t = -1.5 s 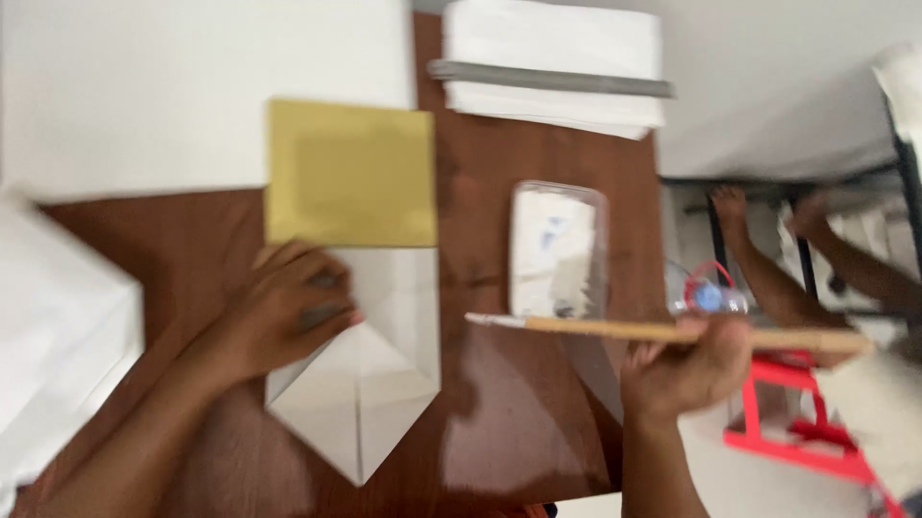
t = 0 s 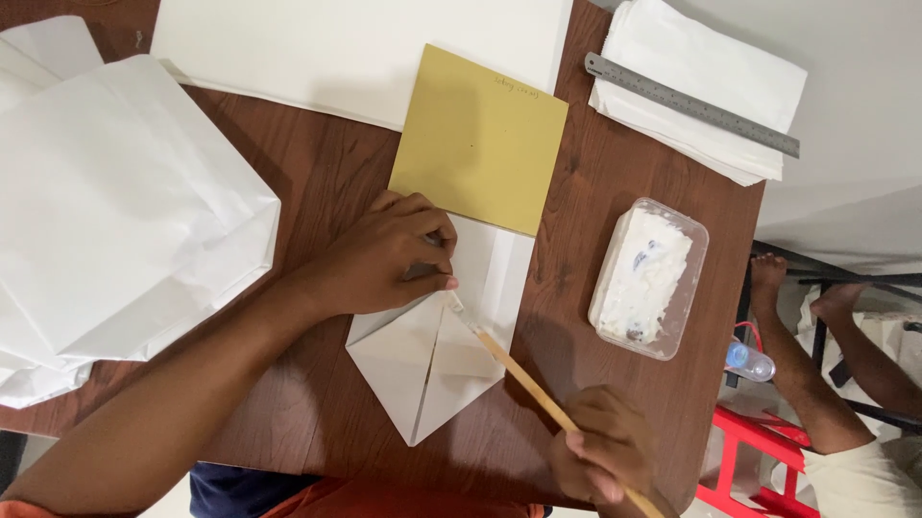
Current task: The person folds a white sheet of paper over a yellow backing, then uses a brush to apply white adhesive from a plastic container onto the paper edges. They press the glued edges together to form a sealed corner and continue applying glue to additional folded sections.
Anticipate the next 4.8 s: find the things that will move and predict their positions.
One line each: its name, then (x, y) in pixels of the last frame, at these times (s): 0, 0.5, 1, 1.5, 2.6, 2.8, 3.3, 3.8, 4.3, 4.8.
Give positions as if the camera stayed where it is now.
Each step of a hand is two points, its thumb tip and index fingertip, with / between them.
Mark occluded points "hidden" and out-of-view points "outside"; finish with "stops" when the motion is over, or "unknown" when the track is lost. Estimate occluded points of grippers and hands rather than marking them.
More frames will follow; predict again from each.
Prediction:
wooden-handled glue brush: (562, 417) (589, 427) (610, 427) (612, 414) (602, 450) (594, 434) (677, 418) (713, 288) (694, 283) (685, 281)
left hand: (457, 286)/(440, 288) (458, 283)/(440, 284) (455, 284)/(437, 286) (455, 281)/(439, 283) (455, 280)/(438, 282) (456, 279)/(437, 282) (456, 282)/(440, 285) (434, 325)/(409, 315) (406, 319)/(393, 327) (397, 323)/(391, 324)
right hand: (615, 492)/(579, 442) (643, 479)/(600, 434) (650, 467)/(618, 431) (611, 420)/(597, 409) (603, 465)/(565, 429) (618, 461)/(583, 423) (691, 431)/(654, 403) (770, 281)/(730, 280) (724, 268)/(703, 288) (709, 276)/(686, 312)

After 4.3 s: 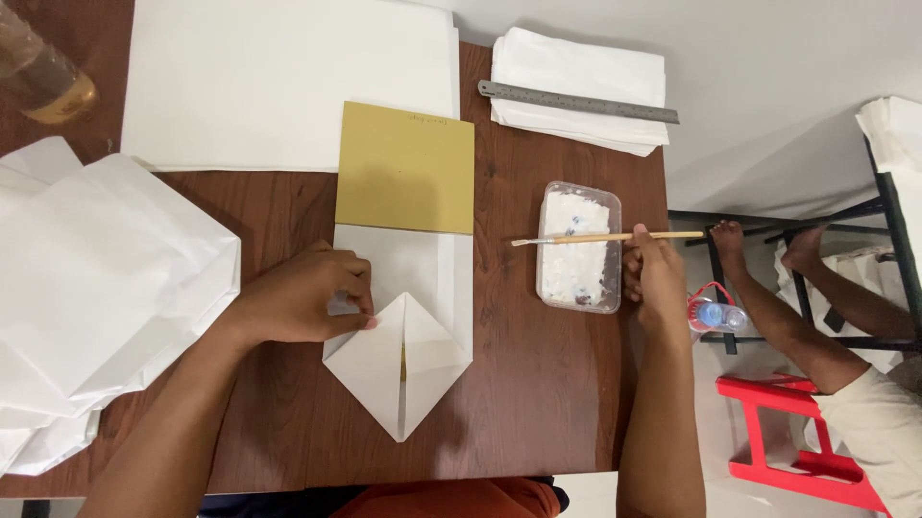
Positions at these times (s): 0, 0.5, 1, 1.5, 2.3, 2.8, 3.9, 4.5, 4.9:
left hand: (367, 322)/(356, 331) (360, 327)/(355, 330) (361, 327)/(353, 329) (365, 328)/(360, 327) (362, 327)/(360, 333) (386, 306)/(389, 311) (374, 320)/(359, 327) (367, 329)/(361, 332) (359, 330)/(366, 335)
right hand: (639, 223)/(629, 246) (630, 235)/(626, 272) (476, 337)/(465, 319) (428, 327)/(426, 318) (432, 318)/(429, 317) (434, 319)/(430, 315) (435, 319)/(438, 316) (436, 317)/(431, 320) (444, 319)/(433, 332)

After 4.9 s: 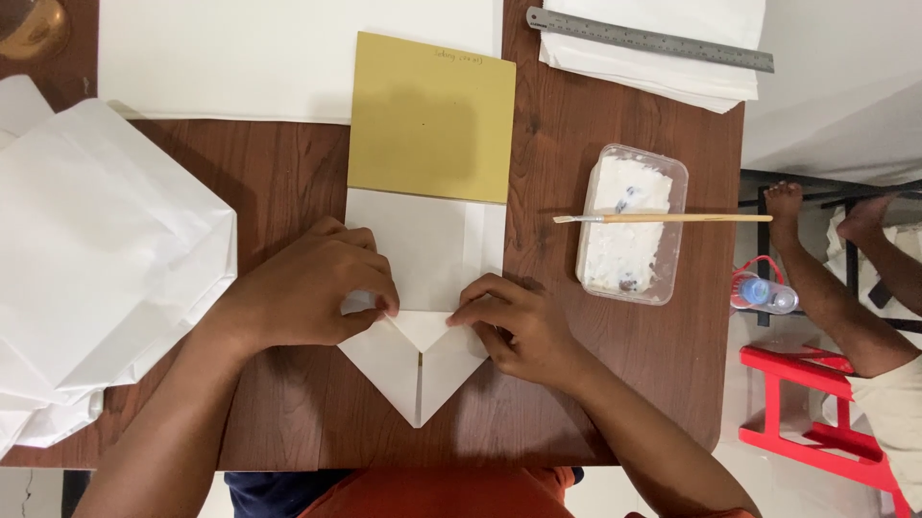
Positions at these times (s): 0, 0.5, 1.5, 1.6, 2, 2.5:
left hand: (375, 316)/(382, 323) (384, 326)/(372, 336) (370, 316)/(401, 240) (369, 317)/(400, 240) (369, 317)/(395, 243) (365, 318)/(398, 248)
right hand: (470, 309)/(457, 324) (474, 318)/(459, 336) (469, 315)/(466, 297) (467, 314)/(466, 294) (418, 349)/(459, 282) (422, 370)/(450, 282)

